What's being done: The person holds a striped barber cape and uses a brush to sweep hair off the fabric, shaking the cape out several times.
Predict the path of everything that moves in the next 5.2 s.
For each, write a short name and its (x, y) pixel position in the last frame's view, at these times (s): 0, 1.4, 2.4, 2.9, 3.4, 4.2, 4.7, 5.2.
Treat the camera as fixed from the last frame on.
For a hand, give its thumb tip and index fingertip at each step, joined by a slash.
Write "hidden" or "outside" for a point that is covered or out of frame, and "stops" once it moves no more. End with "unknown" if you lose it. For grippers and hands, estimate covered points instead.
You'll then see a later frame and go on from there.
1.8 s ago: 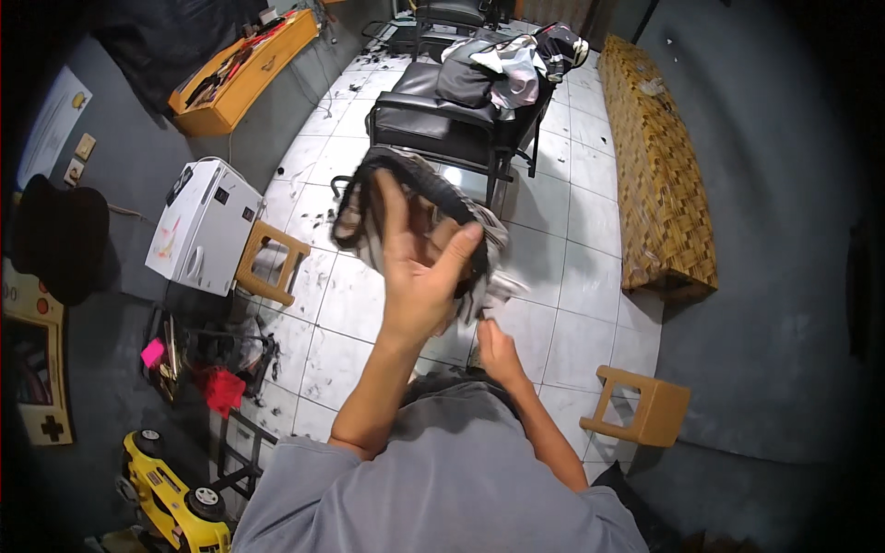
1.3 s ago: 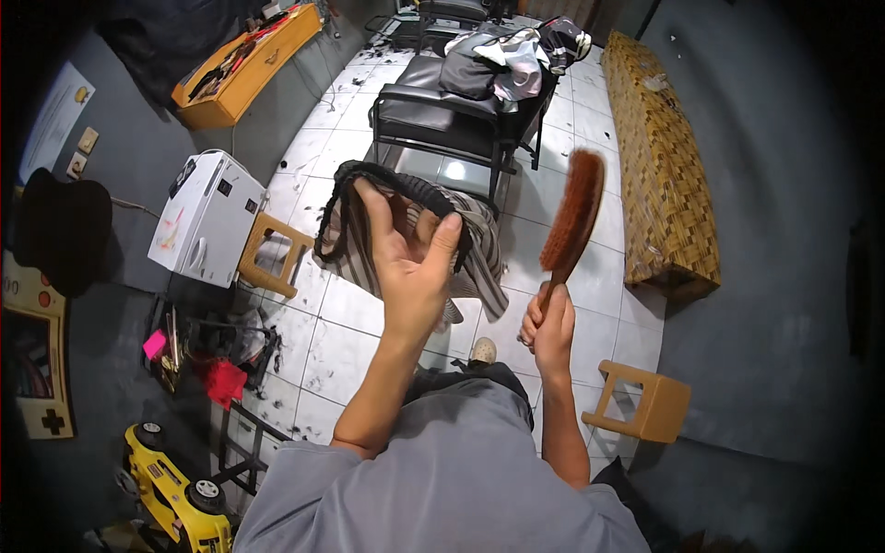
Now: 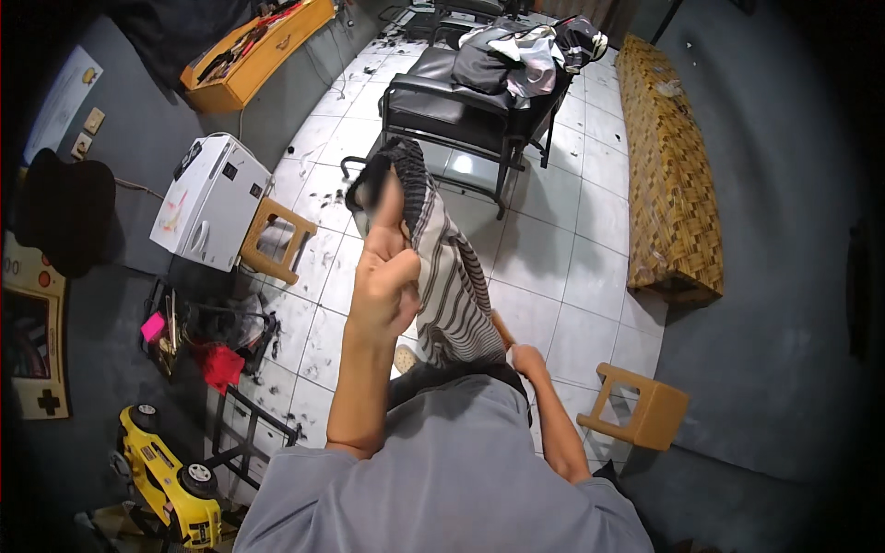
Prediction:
striped barber cape: (442, 276) (464, 296) (441, 294) (453, 293) (475, 304) (480, 308) (459, 325) (457, 288)
wooden brush with brown bristles: (499, 326) (467, 317) (488, 309) (494, 271) (502, 204) (522, 202) (513, 210) (504, 216)
left hand: (425, 255)/(408, 163) (475, 243)/(470, 196) (421, 234)/(426, 204) (446, 245)/(421, 239) (482, 285)/(444, 279) (484, 285)/(436, 304) (459, 313)/(410, 295) (445, 224)/(408, 225)
right hand: (513, 343)/(514, 348) (472, 324)/(471, 326) (516, 322)/(522, 338) (474, 329)/(479, 338) (527, 269)/(500, 296) (528, 261)/(507, 278) (491, 331)/(500, 338) (464, 321)/(451, 328)

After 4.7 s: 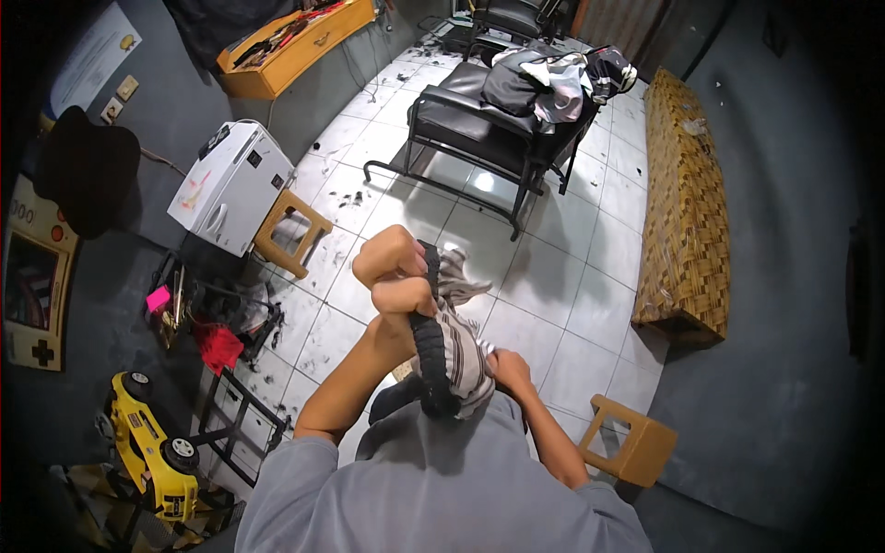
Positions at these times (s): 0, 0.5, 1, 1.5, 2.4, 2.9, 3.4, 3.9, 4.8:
striped barber cape: (456, 339) (459, 303) (444, 297) (427, 291) (451, 302) (446, 278) (448, 298) (433, 301) (432, 319)
wooden brush with brown bristles: (525, 232) (516, 238) (507, 243) (490, 356) (507, 351) (465, 341) (550, 245) (487, 367) (493, 316)
left hand: (458, 327)/(413, 304) (455, 239)/(419, 236) (445, 225)/(414, 224) (393, 196)/(379, 195) (452, 204)/(417, 189) (453, 190)/(435, 165) (457, 197)/(446, 178) (415, 168)/(390, 151) (446, 206)/(452, 172)
right hand: (490, 349)/(498, 357) (464, 336)/(451, 341) (532, 292)/(514, 319) (490, 349)/(498, 357) (510, 347)/(522, 360) (476, 336)/(478, 357) (554, 293)/(535, 324) (495, 363)/(505, 375) (505, 338)/(507, 355)

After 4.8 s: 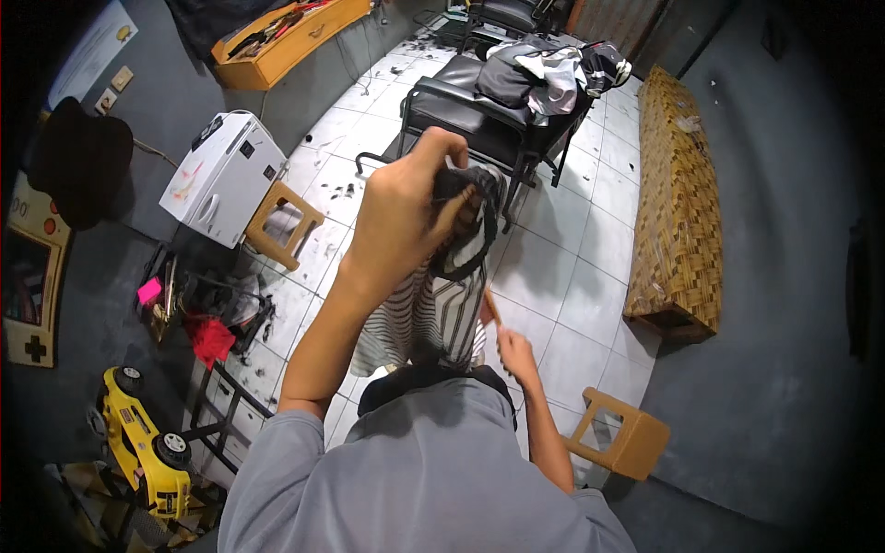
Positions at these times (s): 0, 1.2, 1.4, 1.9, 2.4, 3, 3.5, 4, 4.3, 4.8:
striped barber cape: (436, 297) (446, 291) (466, 311) (438, 303) (419, 268) (409, 267) (422, 265) (416, 295) (432, 280) (434, 269)
wooden brush with brown bristles: (489, 307) (537, 236) (578, 205) (500, 232) (470, 278) (470, 342) (456, 242) (461, 238) (438, 297) (495, 210)
left hand: (452, 185)/(459, 150) (410, 236)/(456, 204) (441, 295)/(456, 279) (451, 210)/(472, 221) (431, 185)/(436, 176) (394, 189)/(411, 190) (419, 191)/(434, 180) (395, 165)/(396, 150) (394, 140)/(395, 133) (397, 153)/(358, 153)
right hand: (502, 328)/(503, 346) (512, 296)/(509, 300) (537, 273)/(536, 279) (482, 305)/(467, 309) (488, 312)/(486, 324) (478, 340)/(487, 347) (455, 302)/(442, 309) (482, 294)/(471, 300) (449, 315)/(448, 318) (490, 282)/(476, 292)

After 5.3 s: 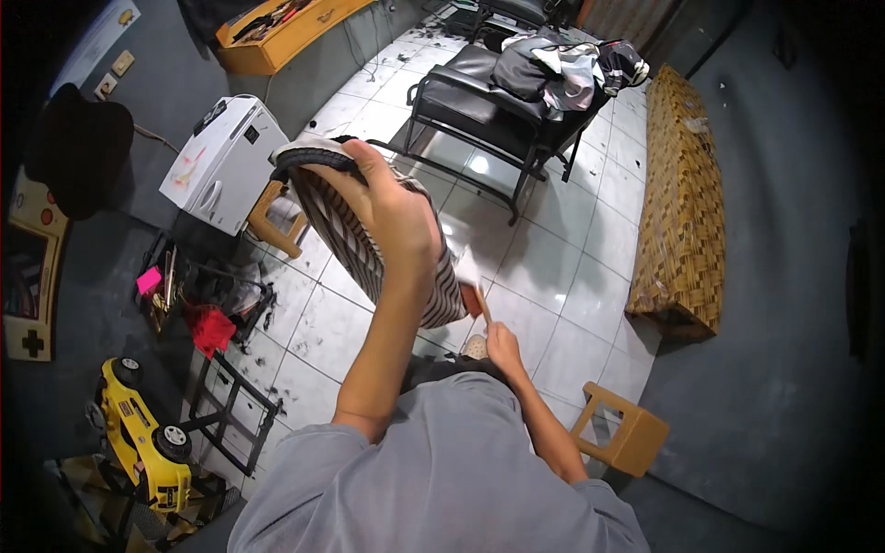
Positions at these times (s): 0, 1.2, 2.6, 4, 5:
striped barber cape: (362, 246) (463, 226) (490, 214) (472, 273) (514, 299)
wooden brush with brown bristles: (474, 297) (473, 271) (515, 213) (502, 238) (507, 212)
left hand: (345, 142)/(314, 147) (441, 129)/(443, 109) (468, 138)/(436, 115) (476, 176)/(482, 150) (512, 266)/(552, 247)
right hand: (492, 318)/(487, 323) (483, 297)/(479, 299) (511, 289)/(496, 295) (517, 289)/(505, 297) (533, 298)/(516, 313)

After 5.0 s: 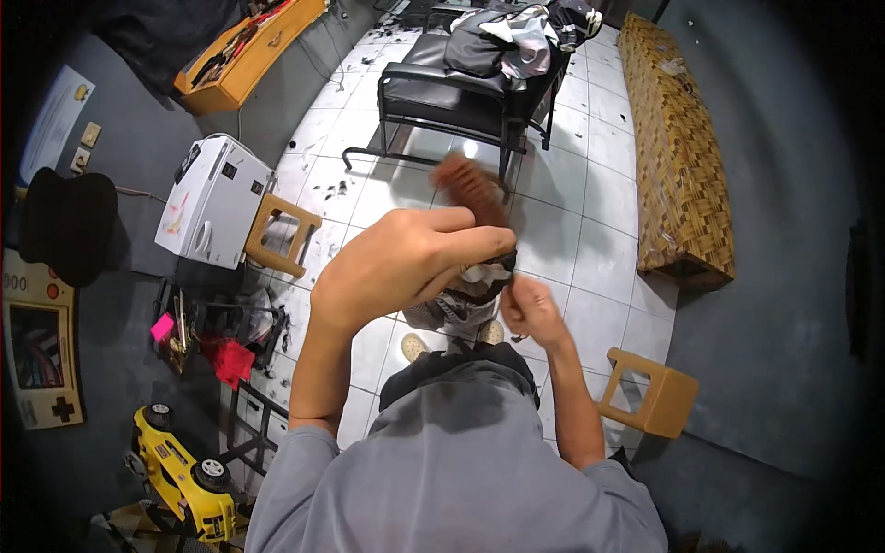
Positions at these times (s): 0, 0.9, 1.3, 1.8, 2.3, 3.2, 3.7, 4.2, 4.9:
striped barber cape: (467, 293) (426, 273) (378, 267) (405, 274) (447, 311) (373, 331) (318, 330) (235, 334) (298, 330)
wooden brush with brown bristles: (473, 196) (455, 305) (482, 259) (479, 232) (473, 193) (374, 200) (417, 294) (442, 349) (456, 355)
left hand: (461, 258)/(500, 230) (439, 200)/(378, 174) (323, 209)/(307, 213) (408, 294)/(365, 255) (470, 297)/(424, 263) (402, 264)/(380, 238) (323, 245)/(306, 232) (226, 194)/(201, 191) (301, 175)/(288, 161)
right hand: (515, 280)/(502, 299) (468, 314)/(462, 316) (512, 297)/(506, 311) (457, 308)/(459, 308) (502, 261)/(476, 283) (442, 288)/(435, 306) (462, 277)/(459, 302) (448, 343)/(464, 350) (452, 347)/(470, 352)

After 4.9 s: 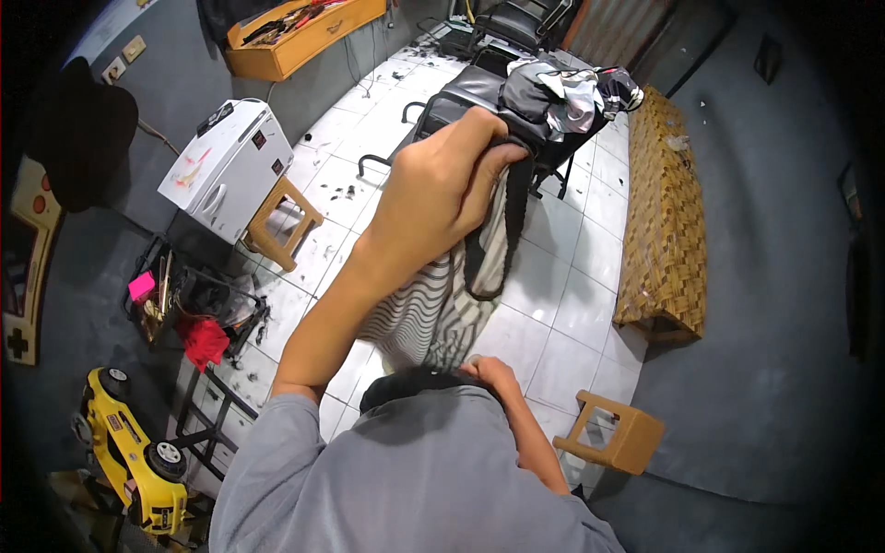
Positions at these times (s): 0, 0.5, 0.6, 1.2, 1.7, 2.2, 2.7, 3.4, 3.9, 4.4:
striped barber cape: (445, 288) (495, 299) (503, 287) (528, 284) (488, 263) (471, 252) (503, 274) (538, 238) (523, 251) (543, 270)
wooden brush with brown bristles: (463, 368) (526, 309) (490, 338) (588, 253) (503, 287) (473, 342) (548, 228) (572, 232) (522, 291) (490, 312)
left hand: (506, 149)/(507, 133) (565, 196)/(572, 175) (566, 183)/(569, 164) (590, 169)/(598, 173) (529, 169)/(525, 144) (509, 144)/(507, 130) (531, 180)/(526, 169) (536, 189)/(521, 175) (508, 181)/(494, 181) (533, 194)/(522, 197)
right hand: (462, 359)/(475, 367) (530, 302)/(518, 324) (498, 329)/(494, 346) (558, 307)/(534, 325) (513, 320)/(505, 336) (478, 343)/(479, 353) (529, 297)/(510, 308) (552, 293)/(532, 308) (525, 323)/(520, 332) (492, 323)/(495, 323)

